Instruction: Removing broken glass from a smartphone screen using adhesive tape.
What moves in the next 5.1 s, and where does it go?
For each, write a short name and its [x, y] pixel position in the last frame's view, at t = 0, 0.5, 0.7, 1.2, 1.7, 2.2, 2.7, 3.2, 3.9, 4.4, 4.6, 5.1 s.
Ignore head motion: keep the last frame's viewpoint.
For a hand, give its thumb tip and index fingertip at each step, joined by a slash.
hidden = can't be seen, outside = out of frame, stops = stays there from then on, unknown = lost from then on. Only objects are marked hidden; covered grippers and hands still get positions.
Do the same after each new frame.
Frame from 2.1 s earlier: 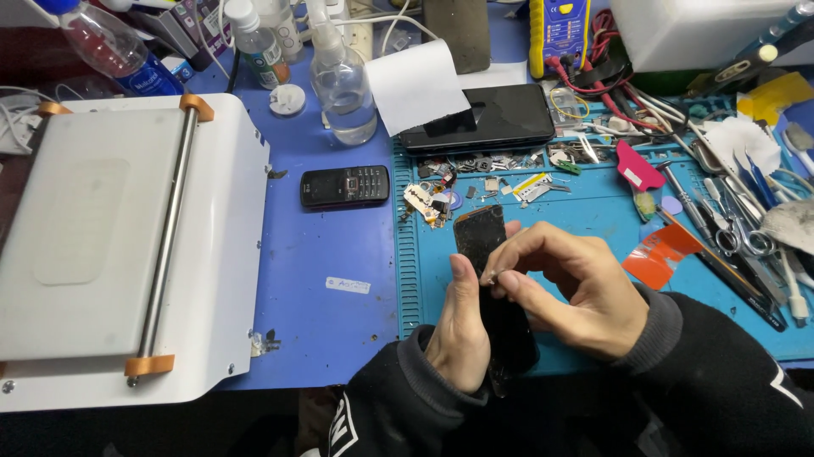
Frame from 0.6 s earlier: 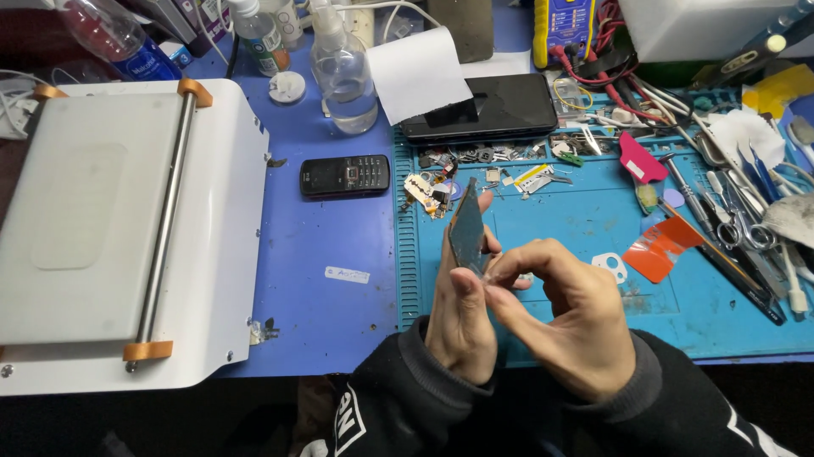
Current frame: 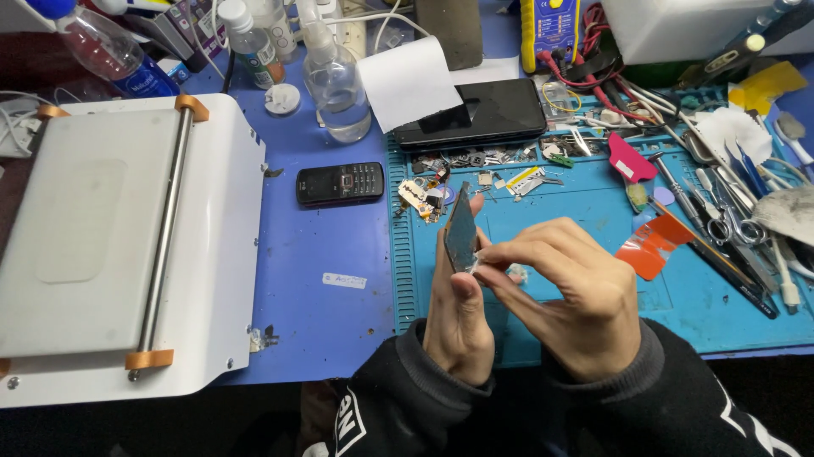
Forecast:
black cracked smartphone screen: [462, 239] [459, 238] [454, 238] [462, 241] [462, 241] [465, 241] [478, 244] [476, 243] [473, 237] [484, 239] [486, 237] [472, 241]
clear crumpled adhesive tape: [473, 265] [472, 271] [470, 275] [476, 279] [474, 274] [480, 281] [492, 269] [486, 280] [485, 263] [489, 257] [491, 259] [482, 264]
left hand: [461, 281]/[474, 200] [452, 277]/[468, 208] [442, 274]/[466, 203] [455, 282]/[478, 202] [454, 288]/[476, 205] [458, 291]/[475, 208] [469, 291]/[478, 201] [466, 278]/[484, 199] [462, 278]/[485, 197] [474, 278]/[485, 197] [479, 277]/[482, 197] [456, 278]/[480, 200]
right hand: [481, 276]/[490, 247] [464, 277]/[491, 268] [476, 278]/[498, 270] [491, 295]/[503, 270] [488, 277]/[493, 247] [492, 301]/[504, 286] [499, 270]/[522, 263] [495, 291]/[501, 249] [509, 266]/[512, 238] [507, 266]/[509, 241] [509, 262]/[506, 240] [494, 256]/[498, 227]

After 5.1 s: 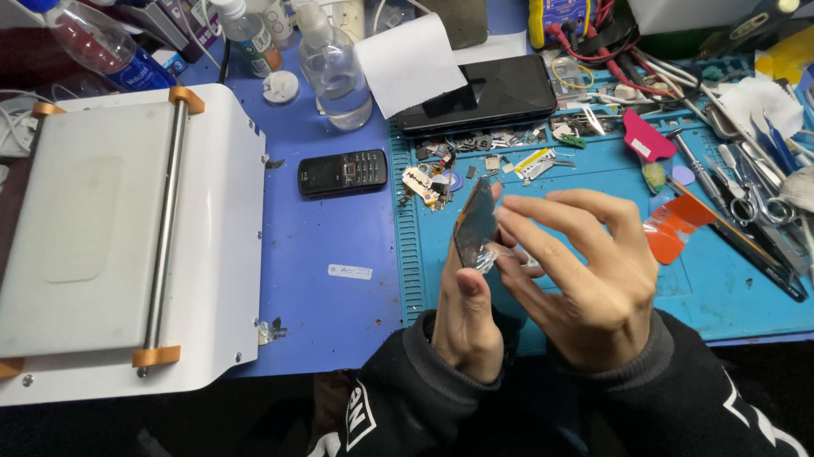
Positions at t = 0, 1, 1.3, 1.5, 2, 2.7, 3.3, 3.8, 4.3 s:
black cracked smartphone screen: [476, 234] [473, 231] [473, 230] [472, 225] [471, 226] [476, 237] [466, 227] [459, 229] [480, 225]
right hand: [500, 248]/[503, 218] [504, 269]/[510, 252] [510, 269]/[531, 253] [503, 233]/[533, 224] [505, 251]/[505, 235] [502, 274]/[512, 254] [499, 263]/[511, 251] [500, 269]/[503, 248] [506, 237]/[503, 194]

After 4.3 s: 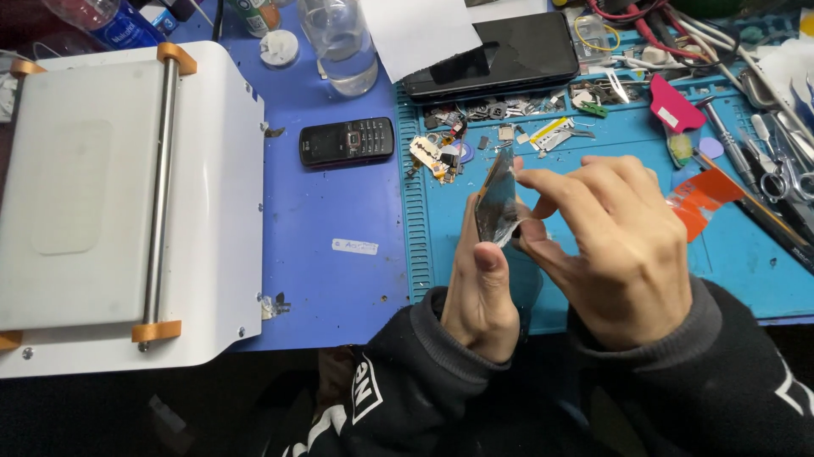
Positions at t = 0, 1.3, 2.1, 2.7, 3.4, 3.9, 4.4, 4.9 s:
black cracked smartphone screen: [497, 206] [506, 214] [481, 216] [494, 210] [504, 220] [495, 220] [506, 243] [515, 269]
left hand: [482, 255]/[508, 171] [494, 258]/[514, 167] [459, 257]/[502, 177] [479, 244]/[516, 173] [486, 250]/[523, 174] [473, 239]/[517, 181] [468, 223]/[518, 178] [461, 211]/[551, 200]
right hand: [523, 219]/[524, 172] [528, 220]/[545, 217] [521, 248]/[536, 222] [524, 217]/[522, 184] [535, 252]/[542, 213] [522, 242]/[537, 219] [534, 243]/[535, 203] [540, 245]/[512, 221]

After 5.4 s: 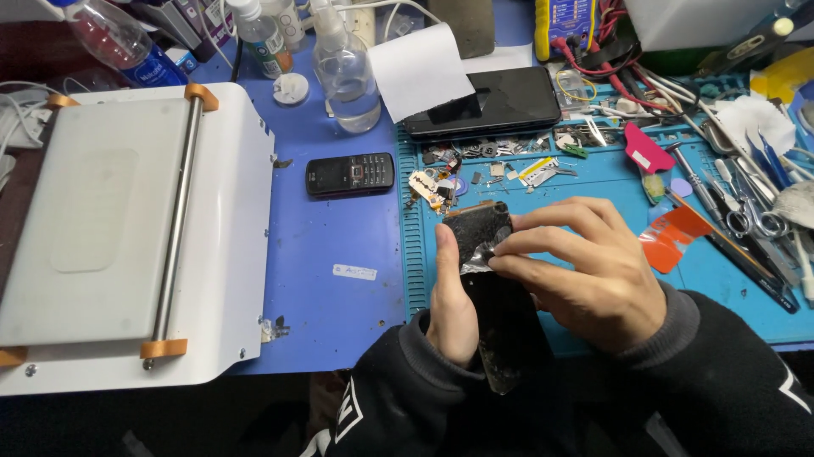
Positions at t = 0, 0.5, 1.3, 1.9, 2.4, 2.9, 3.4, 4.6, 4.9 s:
black cracked smartphone screen: [500, 294] [502, 302] [508, 310] [504, 311] [509, 309] [503, 307] [497, 307] [498, 309] [501, 303]
clear crumpled adhesive tape: [481, 259] [482, 264] [486, 268] [481, 278] [485, 261] [477, 268] [479, 269] [490, 274] [486, 263]
left hand: [434, 230]/[506, 221] [440, 231]/[514, 238] [459, 229]/[535, 245] [453, 233]/[518, 245] [468, 236]/[535, 242] [458, 229]/[542, 237] [447, 228]/[532, 247] [446, 230]/[518, 242] [449, 233]/[525, 271]
right hand: [522, 280]/[500, 261] [507, 289]/[508, 265] [505, 280]/[502, 254] [518, 306]/[498, 283] [491, 277]/[481, 225] [506, 282]/[480, 266] [523, 297]/[498, 281] [514, 308]/[509, 290] [492, 302]/[507, 256]

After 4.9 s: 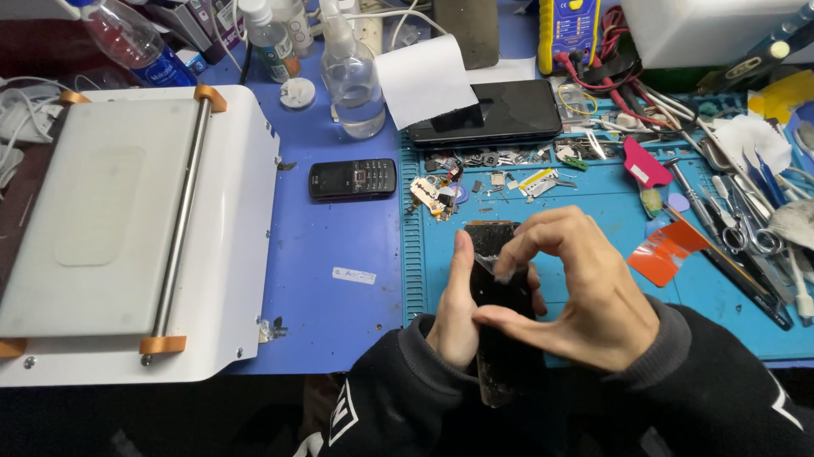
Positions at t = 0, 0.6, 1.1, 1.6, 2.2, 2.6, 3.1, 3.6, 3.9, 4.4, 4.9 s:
black cracked smartphone screen: [504, 305] [502, 308] [499, 306] [503, 311] [480, 299] [496, 304] stops
clear crumpled adhesive tape: [491, 264] [486, 256] [492, 262] [492, 259] [483, 253] [503, 253] [501, 255] [500, 263] [505, 256] [494, 266] [499, 259]
left hand: [453, 233]/[528, 273] [453, 233]/[540, 266] [449, 233]/[534, 245] [455, 238]/[521, 260] [422, 225]/[501, 228] [447, 239]/[522, 254] [451, 239]/[524, 241] [453, 244]/[519, 242] [456, 242]/[526, 249] [442, 244]/[518, 241] [450, 241]/[521, 242]
right hand: [496, 304]/[513, 257] [503, 265]/[501, 244] [519, 277]/[527, 244] [494, 278]/[496, 243] [510, 301]/[508, 263] [503, 283]/[504, 234] [520, 270]/[518, 246] [517, 288]/[516, 271] [515, 283]/[533, 257] [521, 273]/[515, 258] [519, 286]/[526, 225]

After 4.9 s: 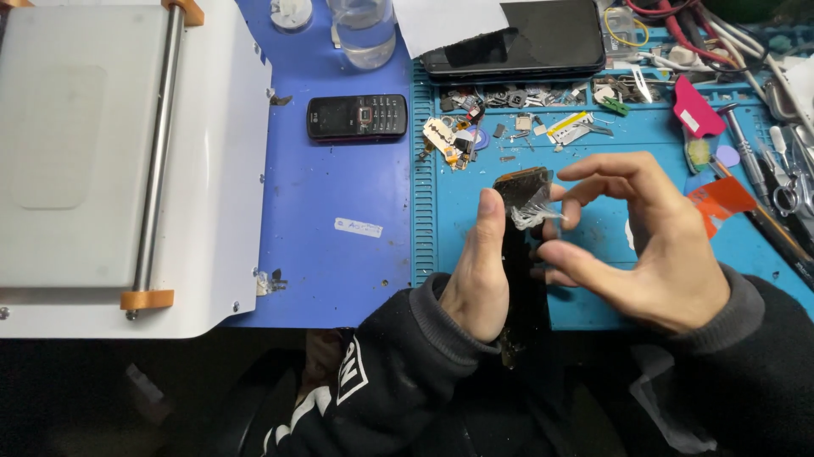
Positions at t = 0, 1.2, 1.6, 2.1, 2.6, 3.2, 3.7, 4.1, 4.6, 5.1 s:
clear crumpled adhesive tape: [532, 213] [536, 213] [538, 217] [557, 200] [524, 208] [528, 202] [531, 210] [529, 201] [529, 192] [537, 206]
left hand: [477, 190]/[554, 195] [476, 189]/[559, 201] [466, 191]/[555, 197] [492, 190]/[569, 203] [468, 188]/[555, 194] [467, 183]/[562, 213] [476, 186]/[560, 190] [466, 179]/[564, 199] [460, 186]/[553, 204] [490, 190]/[576, 212]
right hand: [552, 245]/[568, 175] [562, 227]/[563, 216] [558, 245]/[555, 217] [572, 200]/[584, 153] [545, 228]/[550, 204] [555, 212]/[554, 169] [554, 213]/[543, 196] [562, 228]/[556, 205] [570, 210]/[563, 174] [582, 245]/[562, 202]

